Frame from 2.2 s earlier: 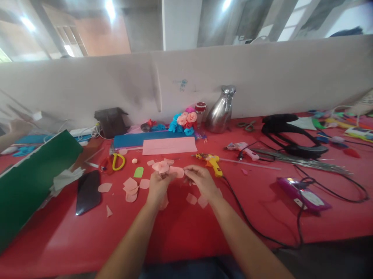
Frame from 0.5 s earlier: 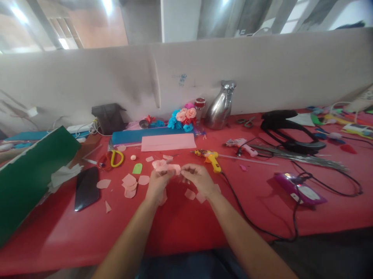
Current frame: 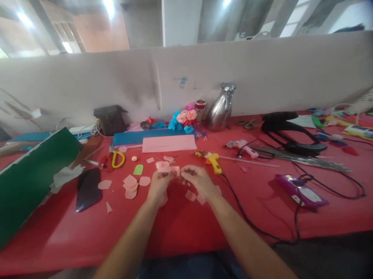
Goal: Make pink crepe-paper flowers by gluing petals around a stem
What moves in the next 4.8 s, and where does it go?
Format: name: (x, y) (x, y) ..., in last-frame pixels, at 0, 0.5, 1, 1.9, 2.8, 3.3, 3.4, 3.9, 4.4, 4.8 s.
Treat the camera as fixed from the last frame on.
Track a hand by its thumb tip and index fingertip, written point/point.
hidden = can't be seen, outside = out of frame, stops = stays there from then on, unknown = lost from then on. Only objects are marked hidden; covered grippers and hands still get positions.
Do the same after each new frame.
pink crepe-paper flower on stem: (164, 167) (167, 168) (162, 164) (161, 158) (169, 161) (172, 163) (172, 164) (174, 167) (174, 166) (173, 163)
pink crepe-paper petal: (176, 170) (178, 171) (179, 170) (186, 164) (172, 169) (172, 169) (173, 169) hidden hidden hidden
left hand: (180, 171)/(178, 169) (179, 172)/(179, 172) (175, 170)/(172, 170) (167, 164)/(168, 167) (174, 171)/(175, 175) (176, 170)/(176, 179) (177, 171)/(177, 180) (177, 174)/(178, 181) (179, 177)/(177, 166) (173, 169)/(171, 167)
right hand: (181, 173)/(181, 175) (182, 174)/(181, 174) (187, 172)/(186, 172) (184, 164)/(186, 166) (173, 168)/(175, 168) (174, 168)/(178, 164) (175, 168)/(179, 164) (177, 168)/(177, 167) (176, 170)/(176, 167) (182, 165)/(178, 166)

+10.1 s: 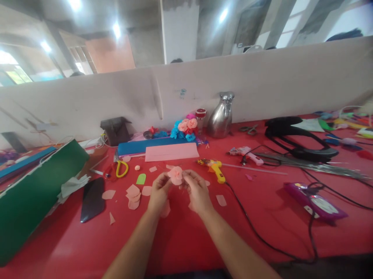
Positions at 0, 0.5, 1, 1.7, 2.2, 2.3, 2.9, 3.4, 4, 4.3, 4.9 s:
pink crepe-paper flower on stem: (177, 176) (177, 175) (175, 177) (173, 176) (170, 173) (170, 173) (173, 168) (173, 167) (172, 167) (173, 168) (168, 166)
left hand: (176, 178)/(175, 175) (177, 184)/(178, 174) (175, 180)/(175, 175) (177, 180)/(175, 175) (172, 177)/(170, 173) (172, 177)/(170, 173) (171, 177)/(172, 174) (173, 176)/(174, 177) (172, 177)/(173, 178) (174, 178)/(173, 178) (169, 176)/(167, 176)
right hand: (183, 173)/(181, 176) (184, 173)/(183, 176) (183, 174)/(181, 176) (182, 174)/(180, 177) (183, 174)/(180, 176) (180, 177)/(178, 177) (174, 179)/(171, 177) (173, 178)/(170, 178) (173, 178)/(171, 182) (172, 180)/(170, 182) (215, 172)/(215, 171)

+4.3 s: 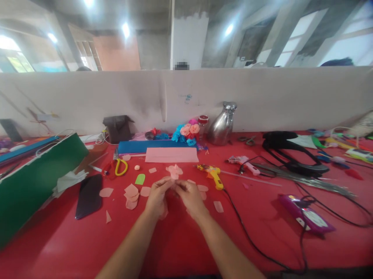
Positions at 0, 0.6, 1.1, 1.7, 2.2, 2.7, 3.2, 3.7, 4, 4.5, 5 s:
pink crepe-paper flower on stem: (175, 171) (169, 169) (167, 169) (167, 170) (167, 169) (168, 169) (167, 169) (171, 167) (171, 167) stops
yellow hot glue gun: (214, 174) (213, 172) (208, 165) (190, 178) (189, 178) (190, 177) (196, 174) (207, 176) (214, 177) stops
left hand: (175, 180)/(174, 181) (170, 178)/(167, 178) (169, 176)/(165, 177) (168, 176)/(165, 177) (168, 177)/(166, 177) (168, 177)/(166, 177) (168, 177)/(165, 177) (169, 177)/(167, 175) (170, 177)/(169, 174) (173, 178)/(172, 175) (173, 178)/(173, 175)
right hand: (173, 183)/(170, 185) (213, 178)/(213, 178) (204, 169)/(202, 170) (186, 183)/(185, 181) (186, 183)/(185, 181) (186, 183)/(187, 182) (190, 179)/(191, 182) (198, 172)/(197, 173) (172, 171)/(168, 170) (173, 172)/(172, 171) (174, 172)/(173, 171)

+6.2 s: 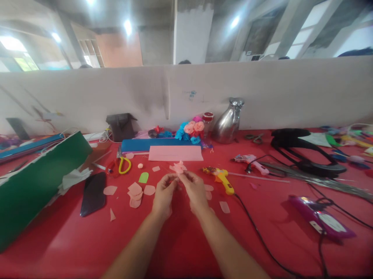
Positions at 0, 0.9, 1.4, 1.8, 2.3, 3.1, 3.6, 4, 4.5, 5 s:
pink crepe-paper flower on stem: (179, 168) (176, 172) (175, 177) (176, 176) (172, 165) stops
yellow hot glue gun: (221, 177) (221, 177) (221, 177) (221, 177) (221, 177) (220, 176) (215, 168) (196, 177) (193, 177) (192, 177)
left hand: (180, 179)/(179, 176) (179, 180)/(177, 174) (181, 184)/(177, 175) (181, 183)/(176, 176) (172, 174)/(170, 172) (170, 175)/(169, 176) (171, 175)/(169, 177) (170, 175)/(167, 176) (171, 175)/(169, 176) (171, 176)/(170, 176)
right hand: (179, 173)/(179, 172) (177, 177)/(175, 176) (182, 180)/(178, 179) (185, 178)/(181, 176) (191, 170)/(187, 169) (222, 182)/(221, 180) (212, 175)/(210, 172) (191, 183)/(191, 183) (190, 182)/(189, 177) (190, 181)/(191, 179)

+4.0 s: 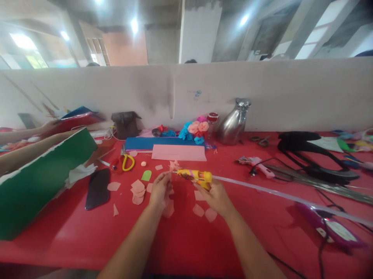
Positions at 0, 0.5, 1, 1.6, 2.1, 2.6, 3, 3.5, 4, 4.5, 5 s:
pink crepe-paper flower on stem: (174, 167) (175, 166) (176, 167) (177, 167) (174, 166) (176, 166) (178, 167) (183, 169) stops
yellow hot glue gun: (200, 177) (197, 178) (196, 177) (193, 180) (215, 170) (225, 179) stops
left hand: (173, 174)/(170, 175) (174, 174)/(172, 175) (175, 175)/(173, 175) (174, 176)/(173, 175) (173, 174)/(169, 178) (175, 175)/(172, 176) (179, 176)/(177, 174) (183, 180)/(181, 175) (182, 177)/(181, 176) (182, 178)/(181, 178) (182, 178)/(182, 179)
right hand: (195, 183)/(194, 183) (193, 182)/(192, 177) (193, 181)/(194, 180) (192, 182)/(194, 182) (207, 174)/(207, 178) (205, 176)/(204, 177) (179, 174)/(178, 176) (185, 175)/(184, 179) (183, 178)/(182, 181) stops

